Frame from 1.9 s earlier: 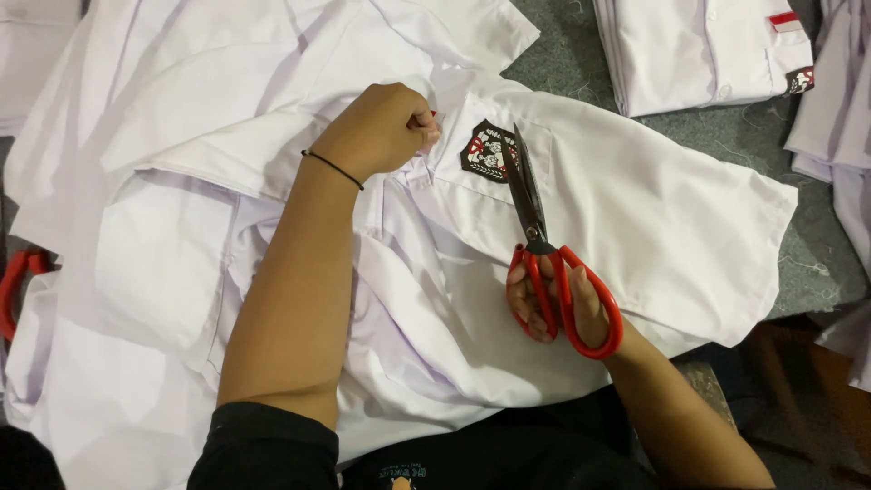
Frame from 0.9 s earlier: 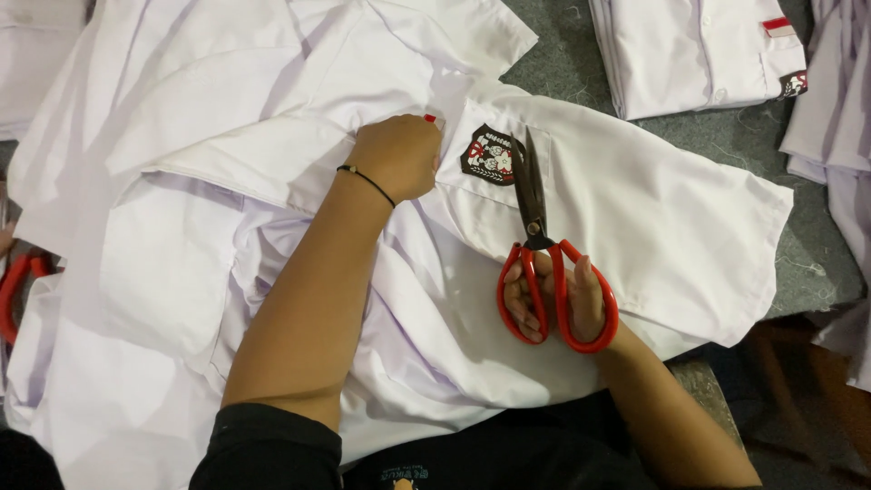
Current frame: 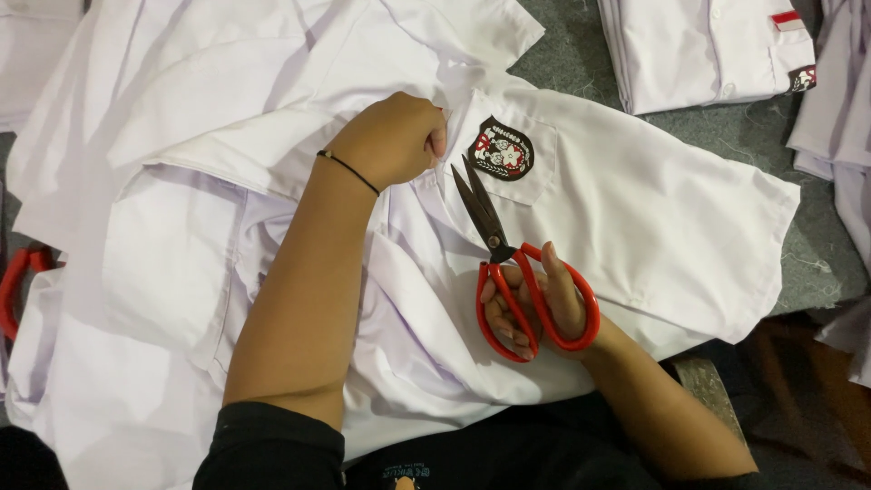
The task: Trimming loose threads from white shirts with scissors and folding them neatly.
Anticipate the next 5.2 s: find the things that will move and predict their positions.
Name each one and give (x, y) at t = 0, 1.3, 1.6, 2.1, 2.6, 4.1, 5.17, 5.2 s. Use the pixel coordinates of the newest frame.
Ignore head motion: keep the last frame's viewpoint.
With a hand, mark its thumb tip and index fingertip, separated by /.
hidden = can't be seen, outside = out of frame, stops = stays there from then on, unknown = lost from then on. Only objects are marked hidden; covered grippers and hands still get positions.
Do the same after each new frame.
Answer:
red-handled scissors: (502, 253) (494, 241) (494, 243) (496, 242) (496, 242) (723, 179) (746, 143) (746, 144)
left hand: (417, 154)/(431, 164) (433, 149)/(420, 162) (433, 150)/(418, 163) (412, 151)/(413, 152) (407, 145)/(417, 158) (427, 148)/(426, 167) (460, 244)/(470, 194) (460, 248)/(470, 196)
right hand: (551, 243)/(485, 309) (553, 221)/(482, 296) (557, 222)/(490, 296) (549, 221)/(501, 295) (547, 222)/(503, 296) (701, 206)/(723, 204) (770, 167)/(765, 137) (770, 169)/(765, 140)

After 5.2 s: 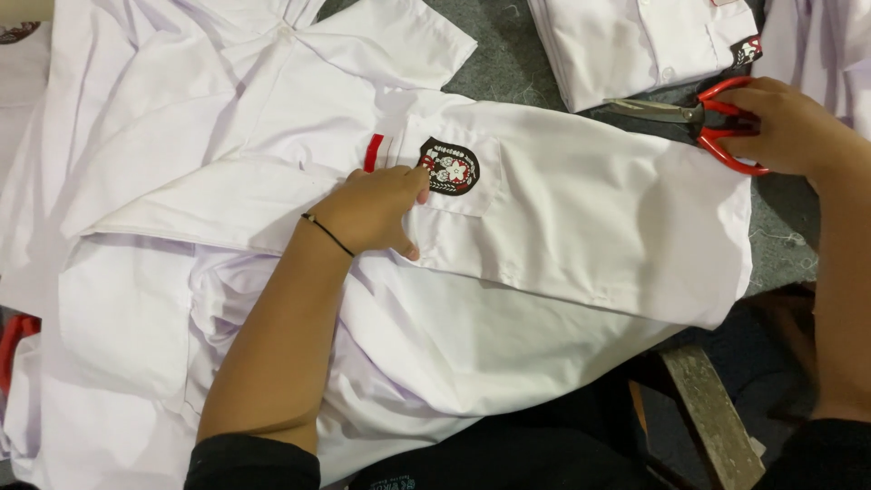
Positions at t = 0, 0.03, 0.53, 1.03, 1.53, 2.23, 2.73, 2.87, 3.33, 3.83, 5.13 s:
white shirt with pocket badge: (422, 261) (423, 262) (432, 268) (438, 274) (447, 279) (444, 286) (441, 290) (440, 290) (441, 302) (439, 300) (443, 323)
left hand: (411, 258)/(415, 208) (413, 261)/(416, 210) (457, 226)/(442, 218) (426, 276)/(430, 259) (429, 262)/(422, 264) (432, 285)/(427, 271) (406, 272)/(394, 268) (341, 265)/(328, 227) (160, 267)/(129, 227) (120, 284)/(173, 246) outside/(203, 463)
right hand: (720, 141)/(713, 111) (720, 143)/(713, 114) (650, 190)/(647, 165) (569, 288)/(561, 269) (576, 291)/(566, 275) (568, 294)/(564, 277) (567, 330)/(561, 305) (591, 329)/(581, 312) (745, 258)/(762, 244) (744, 254)/(772, 220) (624, 396)/(618, 379)

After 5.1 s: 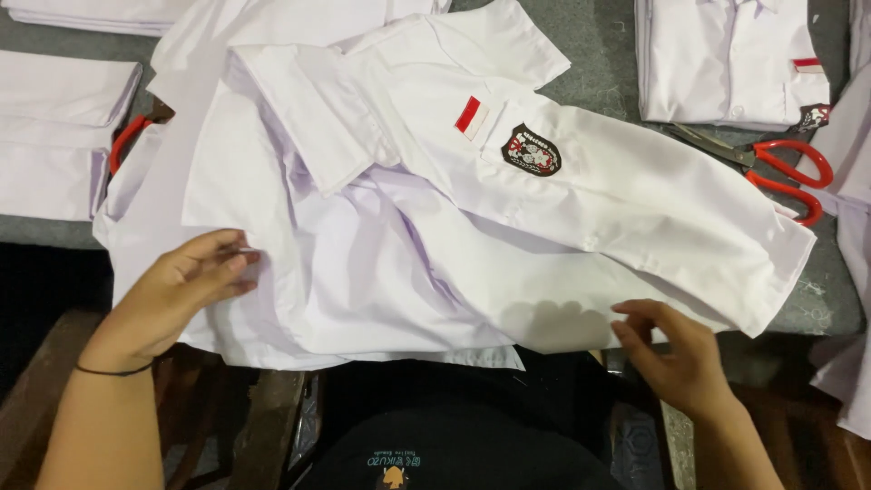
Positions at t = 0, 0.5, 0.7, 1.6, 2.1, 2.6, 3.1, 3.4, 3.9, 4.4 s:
white shirt with pocket badge: (483, 225) (483, 229) (481, 227) (492, 217) (492, 221) (488, 225) (485, 224) (485, 229) (483, 222) (485, 204)
left hand: (243, 265)/(263, 243) (358, 292)/(365, 300) (395, 264)/(419, 273) (365, 227)/(366, 178) (269, 273)/(319, 238) (287, 244)/(258, 203) (296, 207)/(348, 201) (277, 239)/(326, 234) (342, 154)/(340, 140) (389, 41)/(375, 45)
right hand: (619, 328)/(619, 311) (431, 406)/(436, 335) (426, 330)/(448, 298) (763, 283)/(769, 283) (749, 274)/(751, 273) (752, 308)/(757, 301) (666, 221)/(665, 214) (437, 189)/(403, 158) (434, 79)/(438, 97) (441, 95)/(466, 85)

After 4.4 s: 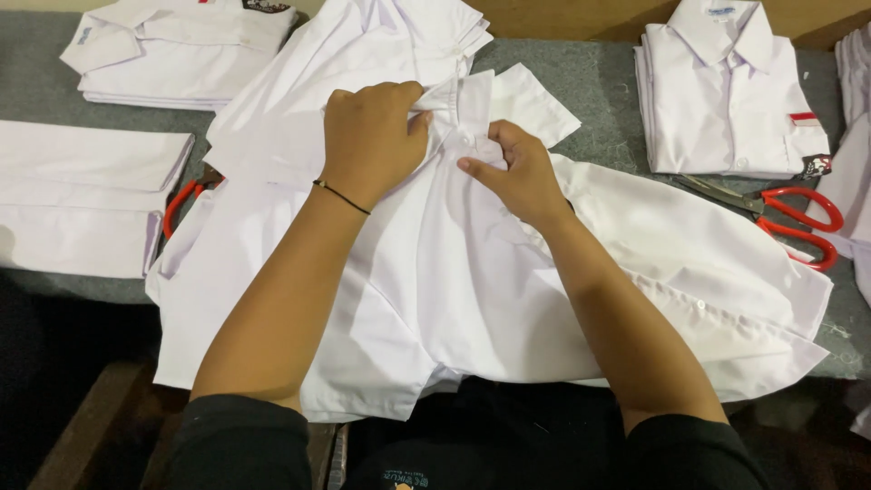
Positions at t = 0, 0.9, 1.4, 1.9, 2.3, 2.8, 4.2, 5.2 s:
white shirt with pocket badge: (504, 252) (517, 245) (511, 245) (517, 231) stops
left hand: (419, 119)/(407, 122) (472, 181)/(481, 181) (487, 156)/(479, 153) (490, 158)/(475, 148) (486, 156)/(465, 151) (488, 159)/(463, 167) (476, 156)/(459, 163) (453, 168)/(479, 151)
right hand: (464, 160)/(487, 152) (499, 152)/(506, 149) (494, 163)/(493, 158) (495, 164)/(491, 160) (495, 163)/(494, 158) (497, 160)/(493, 157) (486, 160)/(494, 154) (490, 164)/(484, 158)

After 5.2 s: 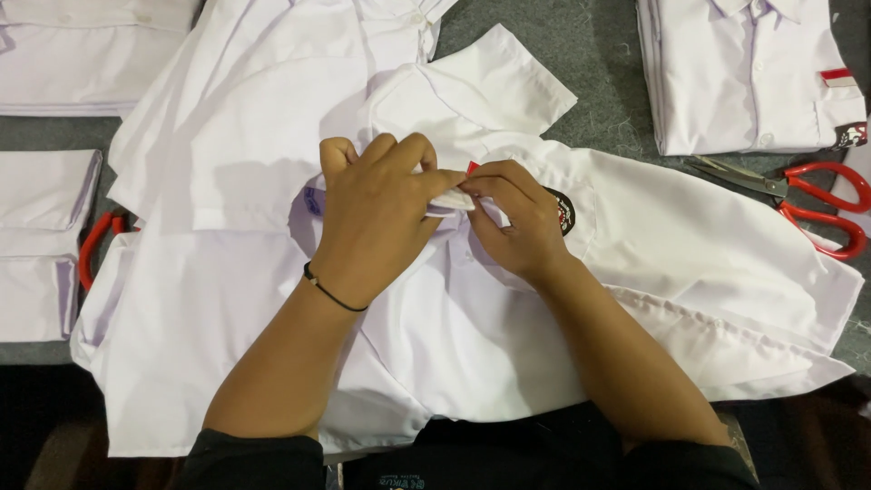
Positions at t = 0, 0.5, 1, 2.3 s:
left hand: (426, 202)/(458, 181) (424, 201)/(438, 200) (429, 193)/(440, 191) (418, 175)/(448, 174)

